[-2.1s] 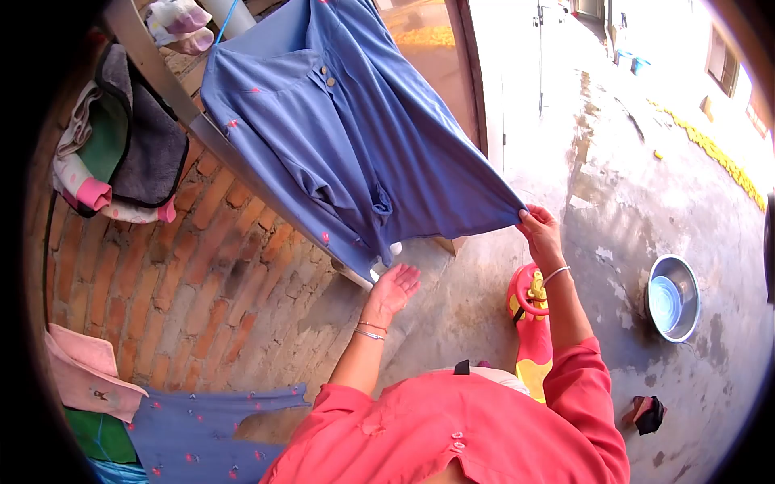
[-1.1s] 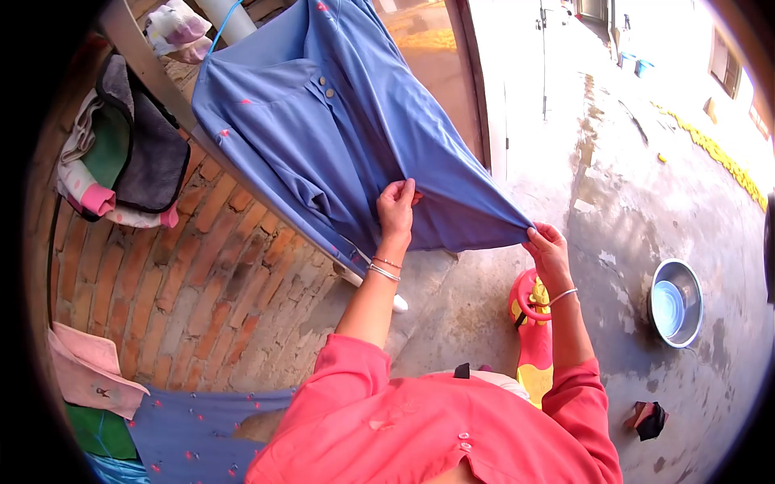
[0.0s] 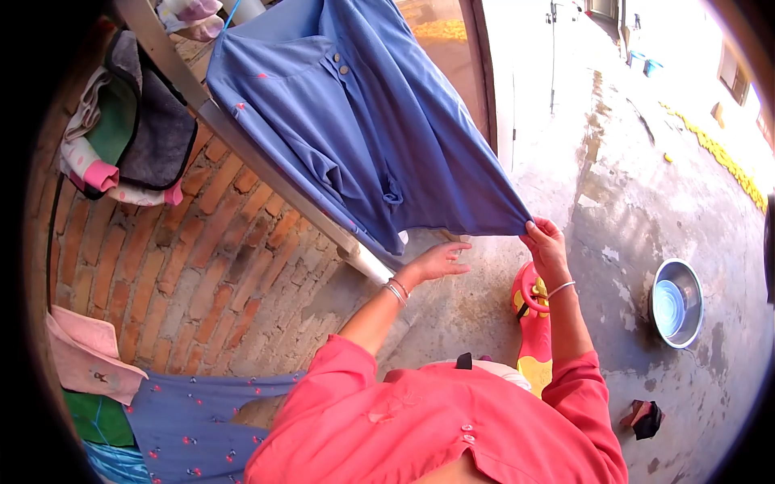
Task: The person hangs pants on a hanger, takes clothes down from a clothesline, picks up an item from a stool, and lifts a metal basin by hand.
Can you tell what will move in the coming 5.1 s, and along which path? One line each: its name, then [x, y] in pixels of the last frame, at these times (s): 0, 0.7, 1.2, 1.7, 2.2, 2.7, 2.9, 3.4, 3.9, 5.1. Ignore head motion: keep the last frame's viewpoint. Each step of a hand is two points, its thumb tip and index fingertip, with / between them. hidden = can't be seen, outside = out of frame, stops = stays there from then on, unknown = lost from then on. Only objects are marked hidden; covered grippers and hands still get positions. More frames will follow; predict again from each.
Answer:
blue buttoned top with cherry print: [354, 125] [351, 125] [335, 125] [336, 129] [338, 129] [337, 129] [328, 130] [330, 124] [334, 119] [366, 158]
left hand: [464, 242]/[462, 234] [415, 161]/[416, 164] [406, 178]/[407, 175] [402, 180]/[403, 178] [427, 179]/[422, 182] [433, 183]/[427, 184] [430, 191]/[421, 187] [397, 202]/[387, 190] [369, 220]/[335, 213] [392, 261]/[391, 252]
right hand: [531, 222]/[531, 218] [540, 226]/[539, 222] [493, 189]/[492, 184] [455, 167]/[456, 170] [482, 192]/[481, 185] [432, 179]/[437, 174] [463, 171]/[463, 176] [500, 210]/[490, 221] [478, 242]/[473, 253] [456, 255]/[452, 256]

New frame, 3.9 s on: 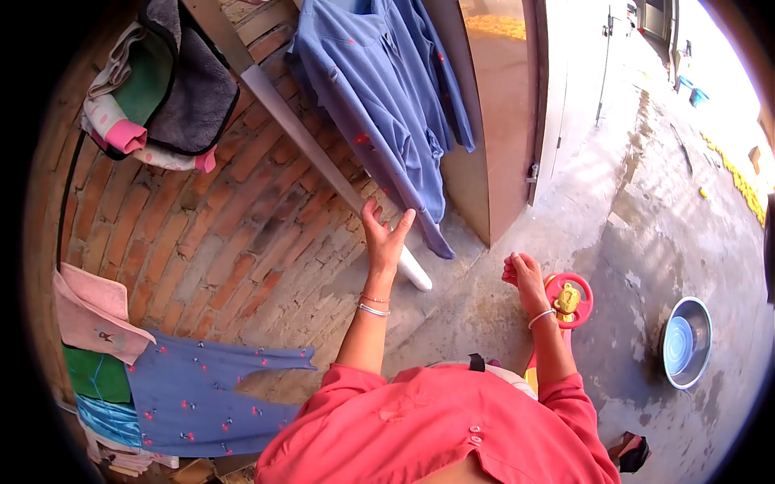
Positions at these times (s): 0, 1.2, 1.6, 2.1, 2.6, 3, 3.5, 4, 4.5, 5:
blue buttoned top with cherry print: [387, 103] [418, 149] [418, 142] [410, 125] [407, 128] [408, 141] [405, 133] [403, 143] [390, 139] [389, 129]
left hand: [411, 214]/[375, 200] [429, 260]/[430, 250] [437, 258]/[433, 238] [433, 259]/[421, 244] [449, 278]/[453, 272] [444, 276]/[448, 273] [430, 276]/[431, 271] [427, 291]/[423, 285] [425, 298]/[421, 287] [423, 305]/[419, 297]
right hand: [516, 252]/[508, 262] [491, 261]/[487, 261] [500, 270]/[498, 269] [476, 284]/[477, 282] [467, 293]/[459, 287] [456, 272]/[454, 264] [445, 289]/[450, 286] [462, 282]/[466, 276] [455, 292]/[467, 287] [451, 288]/[459, 279]

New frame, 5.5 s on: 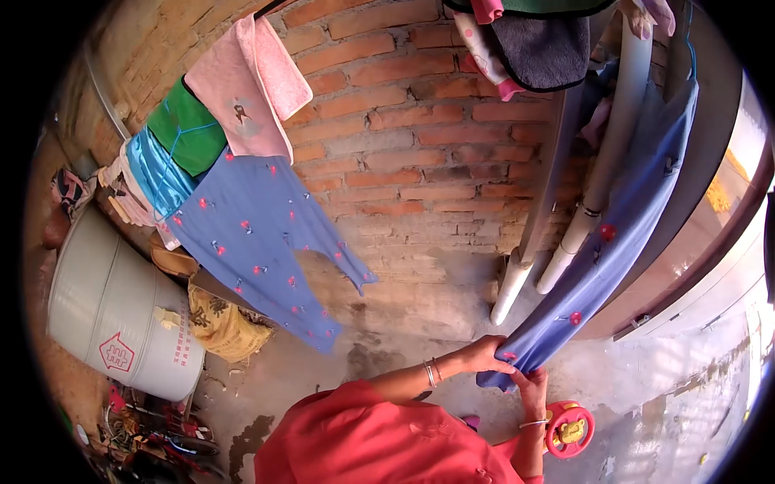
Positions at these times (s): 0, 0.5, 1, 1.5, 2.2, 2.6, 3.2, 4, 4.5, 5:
blue buttoned top with cherry print: [630, 218] [596, 229] [563, 219] [572, 225] [609, 232] [623, 240] [629, 253] [634, 250] [617, 246] [611, 197]
left hand: [511, 370]/[513, 352] [451, 344]/[454, 341] [426, 310]/[433, 319] [447, 320]/[457, 319] [494, 322]/[508, 339] [515, 338]/[527, 354] [539, 310]/[525, 337] [540, 305]/[525, 324] [484, 286]/[472, 307] [456, 287]/[450, 308]
right hand: [513, 370]/[517, 359] [458, 359]/[460, 354] [454, 344]/[452, 337] [460, 334]/[463, 325] [473, 357]/[485, 347] [501, 363]/[508, 360] [541, 399]/[548, 396] [542, 393]/[547, 390] [556, 339]/[564, 337] [557, 304]/[561, 309]

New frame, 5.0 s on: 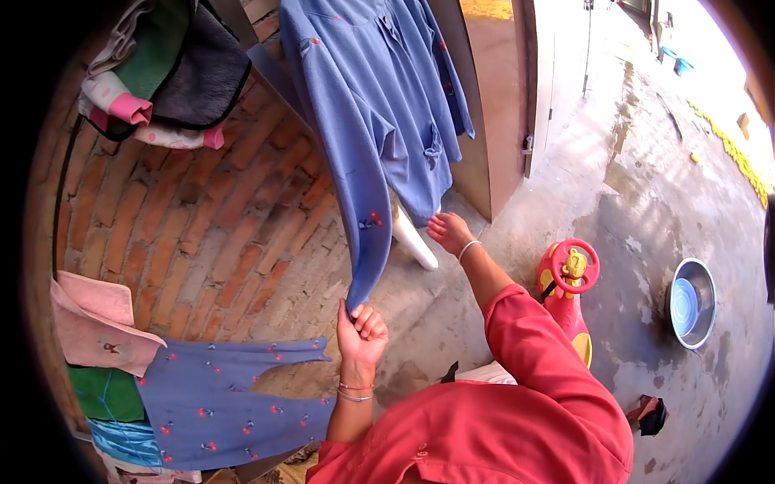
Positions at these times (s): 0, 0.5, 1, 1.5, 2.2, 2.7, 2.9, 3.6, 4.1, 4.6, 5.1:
blue buttoned top with cherry print: [381, 103] [380, 100] [379, 104] [375, 96] [442, 95] [452, 92] [443, 92] [446, 80] [432, 92] [433, 95] [426, 97]
left hand: [343, 298]/[353, 317] [343, 308]/[354, 328] [339, 315]/[348, 333] [373, 287]/[388, 298] [530, 221]/[535, 223] [516, 221]/[521, 230] [505, 226]/[516, 234] [501, 211]/[522, 220] [496, 218]/[508, 222] [497, 235]/[510, 241] [484, 229]/[499, 232]
right hand: [437, 215]/[449, 213] [431, 225]/[433, 220] [430, 225]/[442, 220] [453, 237]/[457, 235] [548, 252]/[542, 241] [544, 235]/[529, 232] [524, 233]/[521, 224] [505, 242]/[508, 229] [536, 242]/[538, 234] [520, 230]/[513, 224] [521, 231]/[524, 222]

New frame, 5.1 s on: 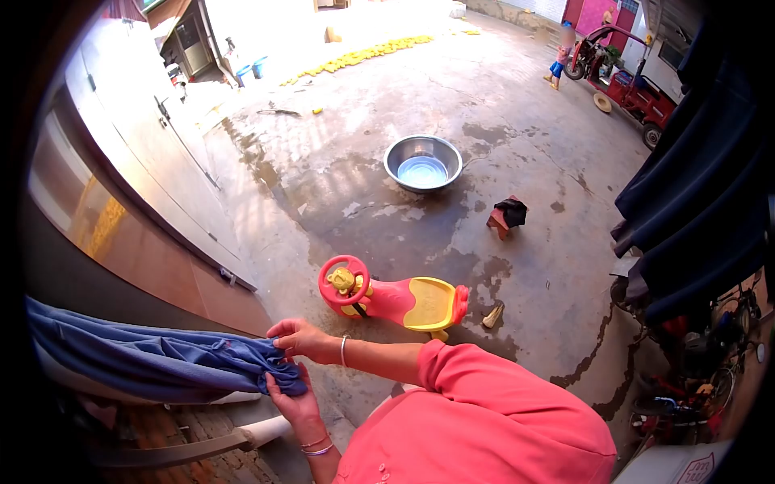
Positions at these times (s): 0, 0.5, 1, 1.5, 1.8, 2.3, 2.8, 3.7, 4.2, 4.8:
blue buttoned top with cherry print: [145, 359] [134, 361] [140, 364] [135, 373] [130, 367] [161, 360] [196, 329] [257, 328] stops
dark navy shirt: [702, 188] [702, 188] [702, 188] [702, 188] [702, 188] [702, 188] [702, 188] [702, 188] [702, 188] [728, 229]
left hand: [266, 374]/[273, 361] [251, 377]/[254, 365] [241, 376]/[246, 365] [259, 369]/[275, 359] [285, 343]/[293, 334] [309, 324]/[322, 310] [386, 288]/[398, 272] [455, 263]/[461, 263] [468, 295]/[473, 296] [576, 292]/[582, 294]
right hand: [275, 343]/[269, 336] [273, 381]/[265, 375] [286, 356]/[281, 352] [299, 307]/[296, 306] [335, 274]/[331, 272] [415, 293]/[411, 287] [454, 272]/[448, 268] [521, 269]/[519, 263] [604, 326]/[607, 320] [689, 284]/[693, 278]

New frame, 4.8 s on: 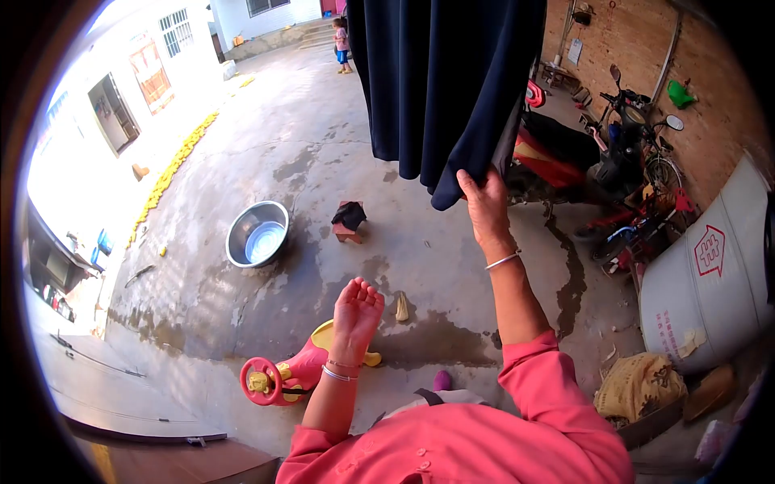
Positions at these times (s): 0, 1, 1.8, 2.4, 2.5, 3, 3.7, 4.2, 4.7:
dark navy shirt: [442, 73] [419, 28] [345, 38] [340, 18] [350, 16] [319, 21] [356, 15] outside outside
left hand: [353, 282]/[358, 280] [363, 169]/[371, 162] [345, 182]/[347, 178] [417, 194]/[420, 187] [416, 198]/[418, 193] [406, 185]/[417, 149] [436, 177]/[437, 171] [451, 187]/[449, 152] [439, 152]/[441, 156]
right hand: [461, 171]/[469, 157] [582, 183]/[582, 175] [521, 178]/[522, 169] [410, 184]/[434, 158] [432, 183]/[447, 165] [442, 188]/[456, 171] [451, 201]/[474, 177] [445, 200]/[463, 182] [434, 209]/[471, 174]

